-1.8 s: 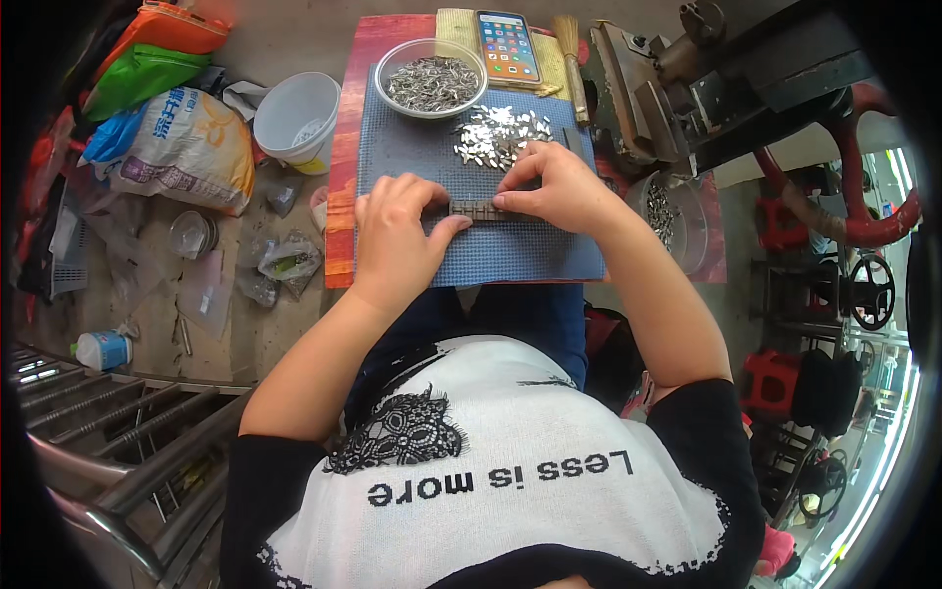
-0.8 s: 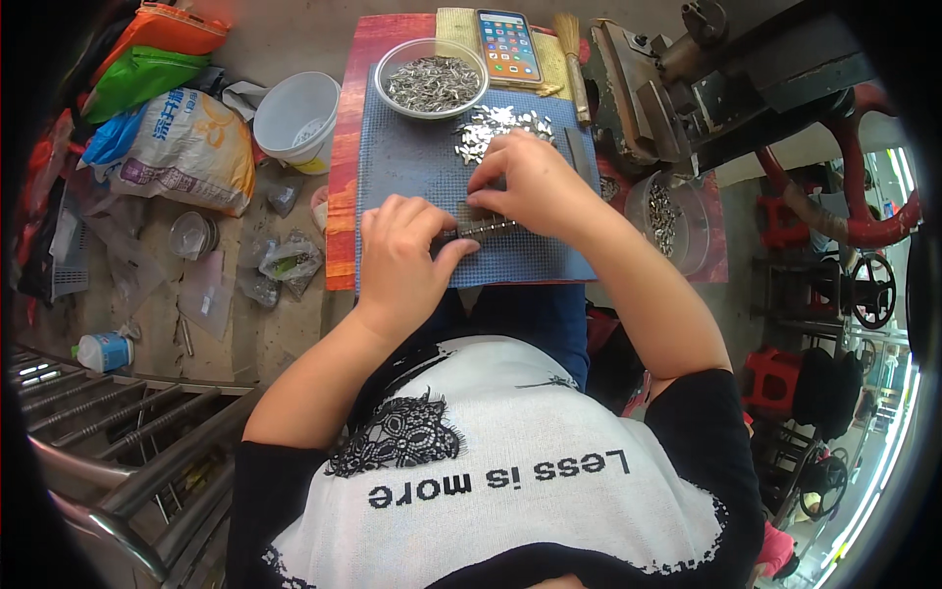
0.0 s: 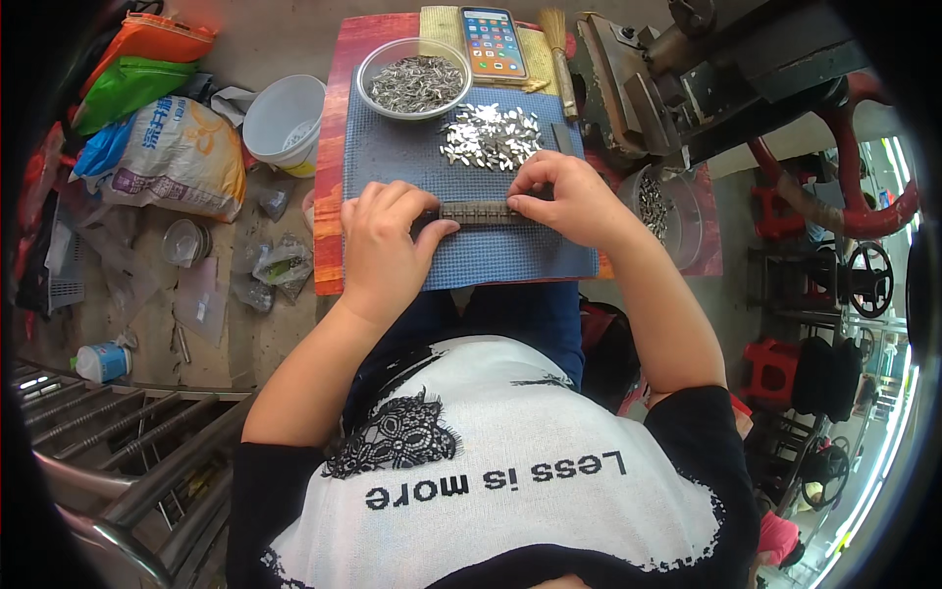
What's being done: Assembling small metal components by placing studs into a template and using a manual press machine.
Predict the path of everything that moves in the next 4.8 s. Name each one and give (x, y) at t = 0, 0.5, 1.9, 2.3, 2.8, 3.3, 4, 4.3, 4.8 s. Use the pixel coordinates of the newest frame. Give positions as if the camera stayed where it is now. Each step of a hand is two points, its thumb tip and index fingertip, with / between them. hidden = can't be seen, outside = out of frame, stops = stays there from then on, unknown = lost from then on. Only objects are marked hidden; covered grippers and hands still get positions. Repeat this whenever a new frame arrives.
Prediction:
flat gray metal cover strip: (562, 138) (562, 138) (562, 138) (562, 138) hidden hidden (511, 195) (482, 210) (481, 212)
right hand: (512, 206)/(516, 200) (501, 171)/(505, 163) (522, 197)/(525, 193) (522, 193)/(524, 192) (453, 56)/(517, 43) (469, 55)/(533, 33) (530, 208)/(531, 187) (509, 223)/(505, 200) (507, 231)/(499, 205)

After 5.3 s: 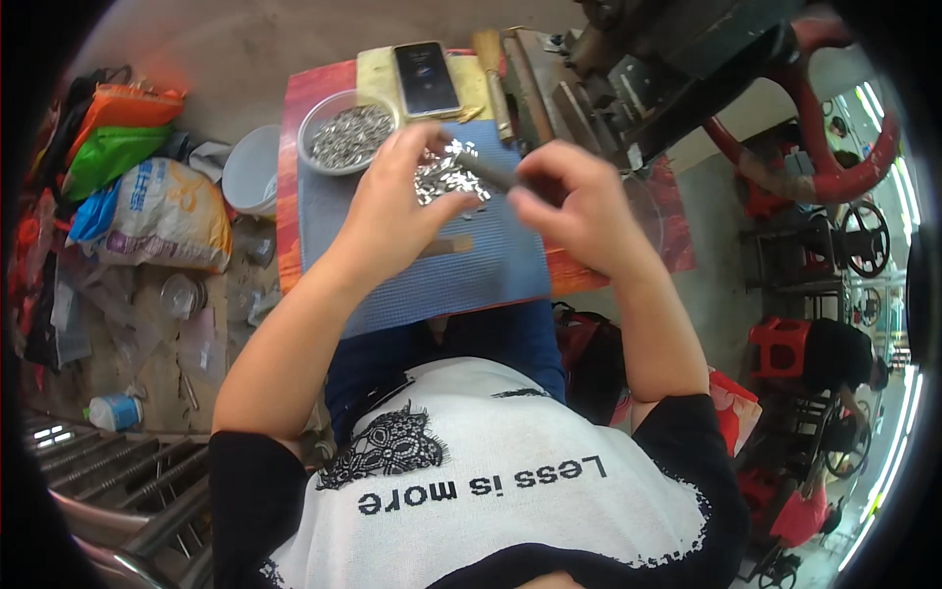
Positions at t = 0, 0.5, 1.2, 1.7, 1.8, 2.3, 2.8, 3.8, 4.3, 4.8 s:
slotted metal template bar: (497, 181) (589, 110) (595, 115) (581, 90) (581, 91) (584, 101) (609, 126) (653, 174) (526, 199) (417, 255)
flat gray metal cover strip: (497, 174) (581, 109) (588, 112) (577, 88) (578, 90) (580, 100) (564, 125) (526, 187) hidden hidden
left hand: (472, 202)/(449, 149) (600, 171)/(554, 64) (606, 171)/(550, 57) (601, 133)/(538, 28) unknown
right hand: (519, 198)/(529, 177) (592, 125)/(606, 128) (742, 156)/(733, 165) (843, 156)/(846, 161) (851, 148)/(856, 154) (806, 165)/(813, 167) (784, 159)/(792, 165) (641, 183)/(641, 182) (523, 216)/(515, 191) (435, 175)/(445, 146)

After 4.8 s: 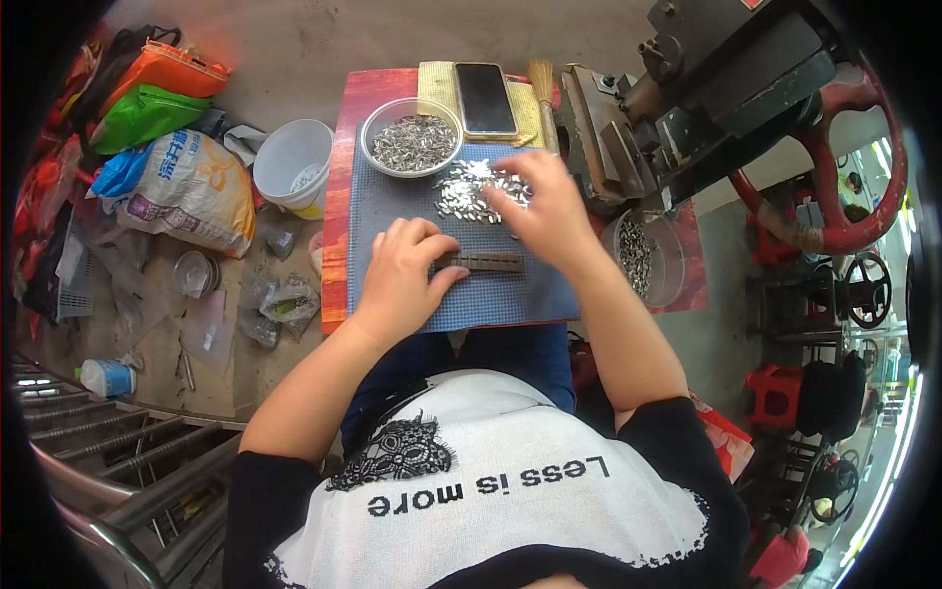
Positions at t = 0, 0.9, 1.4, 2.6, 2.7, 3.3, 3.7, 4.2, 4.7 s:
left hand: (461, 273)/(454, 252) (483, 233)/(485, 218) (494, 236)/(492, 221) (449, 237)/(444, 228) (444, 238)/(441, 229) (435, 238)/(434, 228) (437, 240)/(434, 231) (435, 263)/(436, 252) (479, 219)/(481, 209)
right hand: (490, 193)/(501, 168) (522, 241)/(522, 231) (525, 264)/(527, 254) (515, 257)/(518, 249) (515, 260)/(517, 251) (509, 227)/(512, 217) (507, 234)/(505, 224) (509, 234)/(512, 222) (495, 262)/(499, 252)

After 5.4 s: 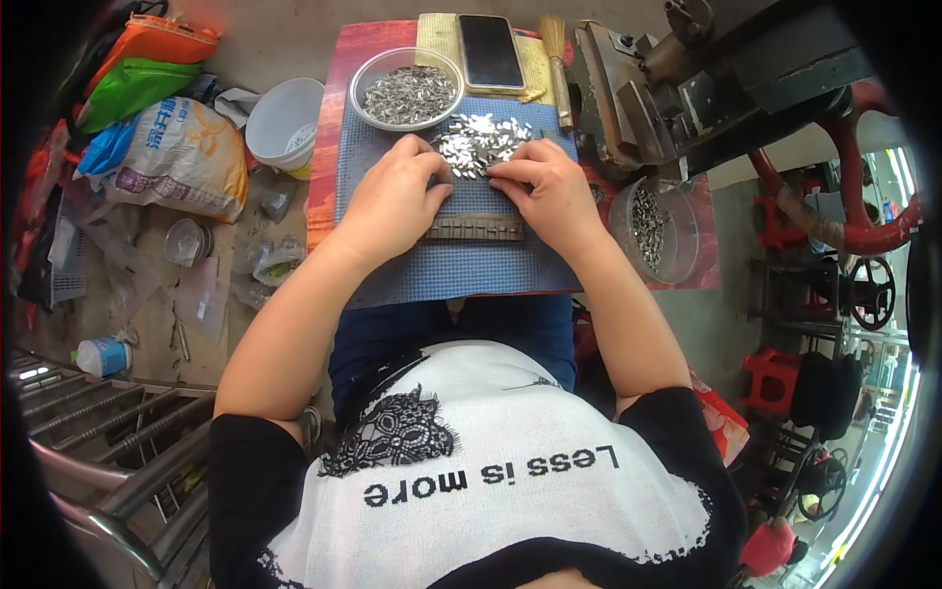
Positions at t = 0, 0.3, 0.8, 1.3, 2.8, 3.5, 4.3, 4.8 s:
left hand: (446, 191)/(442, 181) (445, 225)/(440, 216) (453, 181)/(456, 170) (446, 193)/(447, 183) (418, 105)/(420, 88) (413, 88)/(422, 72) (412, 87)/(399, 78) (425, 99)/(413, 88)
right hand: (496, 183)/(497, 172) (491, 216)/(493, 204) (493, 230)/(494, 222) (481, 177)/(484, 166) (485, 163)/(496, 159) (404, 73)/(422, 78) (408, 68)/(420, 74) (420, 70)/(429, 80)

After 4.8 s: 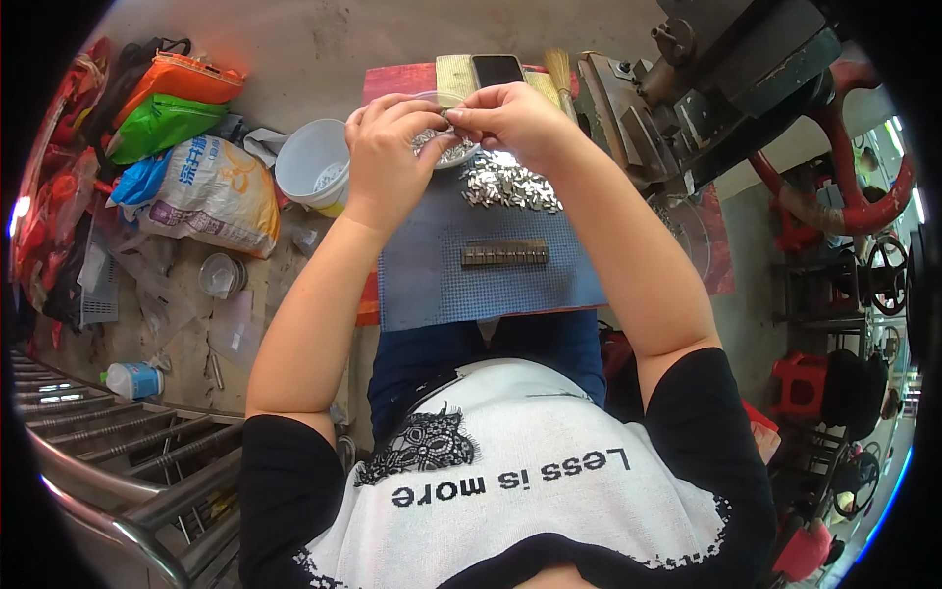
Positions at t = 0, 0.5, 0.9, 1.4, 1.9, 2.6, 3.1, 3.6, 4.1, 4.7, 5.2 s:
slotted metal template bar: (505, 255) (485, 257) (480, 256) (487, 255) (494, 253) (507, 254) (505, 252) (496, 254) stops
flat gray metal cover strip: (567, 188) (567, 188) (567, 188) (567, 188) (567, 188) (567, 188) (567, 188) (567, 188) (567, 188) (574, 187) (512, 248)
pinch of small metal studs: (446, 113) (467, 239) (458, 240) (476, 242) (510, 242) (538, 233) hidden hidden hidden hidden hidden
left hand: (451, 139)/(440, 129) (472, 263)/(453, 243) (474, 259)/(455, 248) (477, 262)/(457, 253) (477, 263)/(457, 252) (498, 249)/(477, 230) (490, 252)/(471, 232) (470, 264)/(456, 249) (468, 266)/(454, 252) (472, 266)/(458, 255) (465, 257)/(456, 246)
right hand: (445, 113)/(453, 121) (471, 244)/(478, 241) (465, 242)/(472, 234) (483, 244)/(489, 237) (513, 244)/(518, 236) (541, 237)/(544, 231) (532, 241)/(538, 231) (514, 235)/(523, 225) (508, 254)/(511, 244) (579, 203)/(593, 197) (540, 253)/(535, 231)

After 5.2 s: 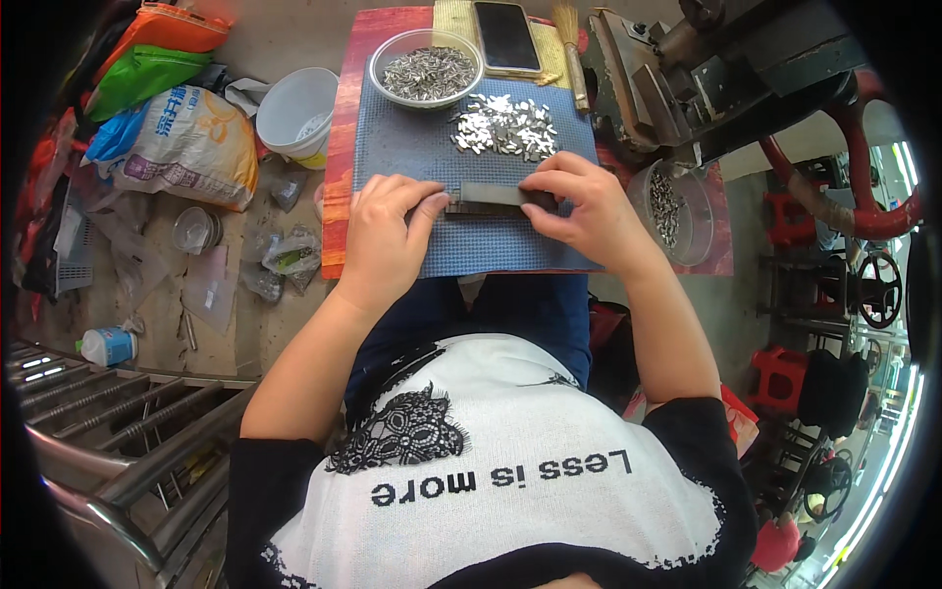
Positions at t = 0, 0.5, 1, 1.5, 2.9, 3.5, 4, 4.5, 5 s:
slotted metal template bar: (484, 211) (484, 215) (618, 119) (649, 102) (653, 96) (644, 83) (660, 109) (685, 208) (707, 190)
flat gray metal cover strip: (505, 196) (486, 205) (635, 110) (665, 95) (668, 86) (658, 76) (682, 101) (726, 195) (592, 168)
red press handwheel: (842, 150) (842, 150) (842, 150) (842, 150) (862, 131) (860, 132) (865, 140) stops
left hand: (450, 206)/(440, 194) (455, 210)/(443, 200) (588, 166)/(561, 62) (662, 152)/(630, 39) (660, 140)/(618, 26) (663, 120)/(620, 15) (671, 160)/(635, 35) (671, 238)/(715, 128) (564, 207)/(563, 123)
right hand: (534, 207)/(529, 183) (516, 221)/(511, 195) (636, 132)/(645, 118) (675, 107)/(677, 108) (855, 194)/(859, 201) (837, 193)/(841, 202) (819, 186)/(820, 194) (697, 194)/(689, 197) (727, 177)/(695, 176)

